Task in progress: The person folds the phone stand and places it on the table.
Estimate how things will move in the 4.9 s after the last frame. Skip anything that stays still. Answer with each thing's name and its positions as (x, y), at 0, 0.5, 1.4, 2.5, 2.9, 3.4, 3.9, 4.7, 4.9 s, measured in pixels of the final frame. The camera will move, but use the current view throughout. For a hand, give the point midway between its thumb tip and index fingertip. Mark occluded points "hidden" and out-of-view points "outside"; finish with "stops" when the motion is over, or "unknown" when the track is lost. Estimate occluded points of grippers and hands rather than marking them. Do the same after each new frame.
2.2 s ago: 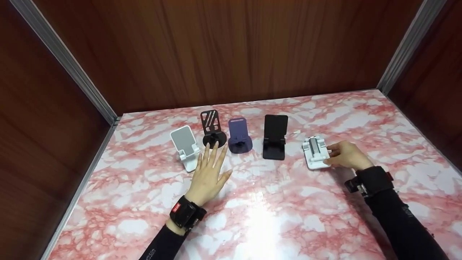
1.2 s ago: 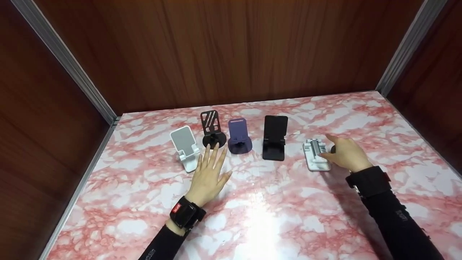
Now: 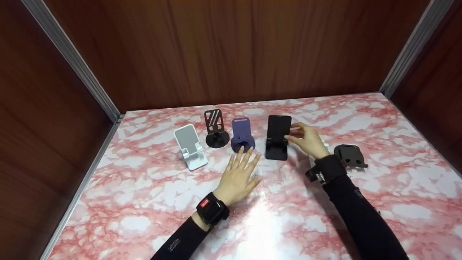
black phone stand with rectangular base: (278, 137) (278, 138) (279, 137) (271, 141) (267, 143) (264, 146) (265, 146) (268, 149) (268, 149)
left hand: (263, 163) (269, 164) (264, 155) (252, 145) (257, 151) (261, 154) (262, 155) (264, 158) (264, 158)
right hand: (291, 129) (288, 127) (289, 124) (283, 126) (279, 129) (276, 131) (277, 130) (272, 133) (272, 134)

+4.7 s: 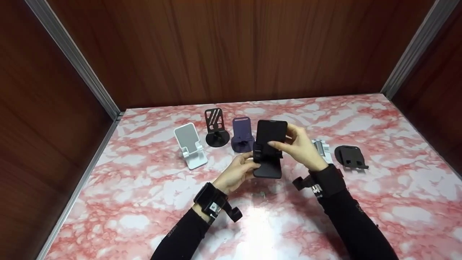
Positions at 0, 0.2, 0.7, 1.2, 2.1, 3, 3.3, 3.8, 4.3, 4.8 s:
black phone stand with rectangular base: (269, 149) (269, 149) (269, 150) (270, 152) (269, 152) (265, 152) (261, 150) (259, 145) (259, 143) (259, 141)
left hand: (264, 157) (264, 158) (266, 159) (267, 161) (264, 155) (262, 147) (258, 146) (254, 143) stops
right hand: (272, 133) (273, 134) (273, 134) (275, 133) (275, 136) (266, 143) (268, 137) (273, 134) (274, 139) (273, 141)

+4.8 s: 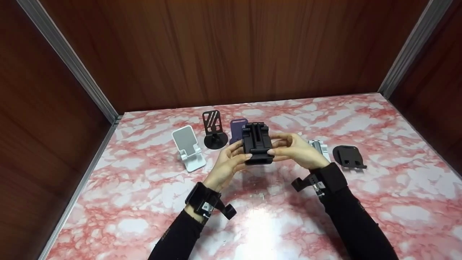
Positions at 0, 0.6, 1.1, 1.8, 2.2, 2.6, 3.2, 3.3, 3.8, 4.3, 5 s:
black phone stand with rectangular base: (257, 143) (259, 142) (258, 142) (278, 137) (287, 149) (290, 153) stops
left hand: (251, 145) (251, 146) (251, 146) (253, 143) (247, 153) (245, 155) unknown
right hand: (271, 142) (271, 145) (271, 148) (291, 140) (299, 150) (302, 154) (303, 153) (303, 154) (301, 146) (285, 140) (278, 147)

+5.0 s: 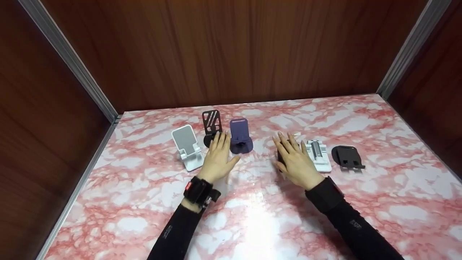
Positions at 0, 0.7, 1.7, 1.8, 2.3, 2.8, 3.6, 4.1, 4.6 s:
purple phone stand: (240, 136) (240, 136) (241, 138) (241, 139) (245, 141) (251, 146) (253, 151) (255, 151) (257, 152)
left hand: (238, 140) (235, 126) (238, 132) (239, 132) (241, 134) (247, 141) (249, 144) (251, 146) (251, 148)

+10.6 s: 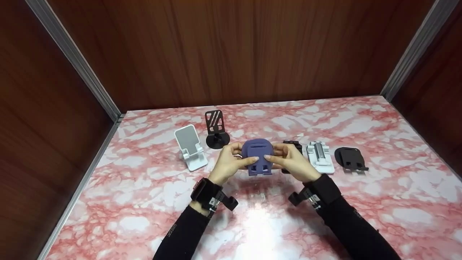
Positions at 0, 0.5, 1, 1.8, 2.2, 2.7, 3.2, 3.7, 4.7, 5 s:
left hand: (258, 154) (259, 156) (256, 152) (251, 144) (251, 146) (252, 145) (256, 146) (253, 142) (242, 136) (243, 138)
right hand: (266, 152) (267, 152) (265, 151) (266, 149) (262, 153) (264, 151) (268, 145) (271, 146) stops

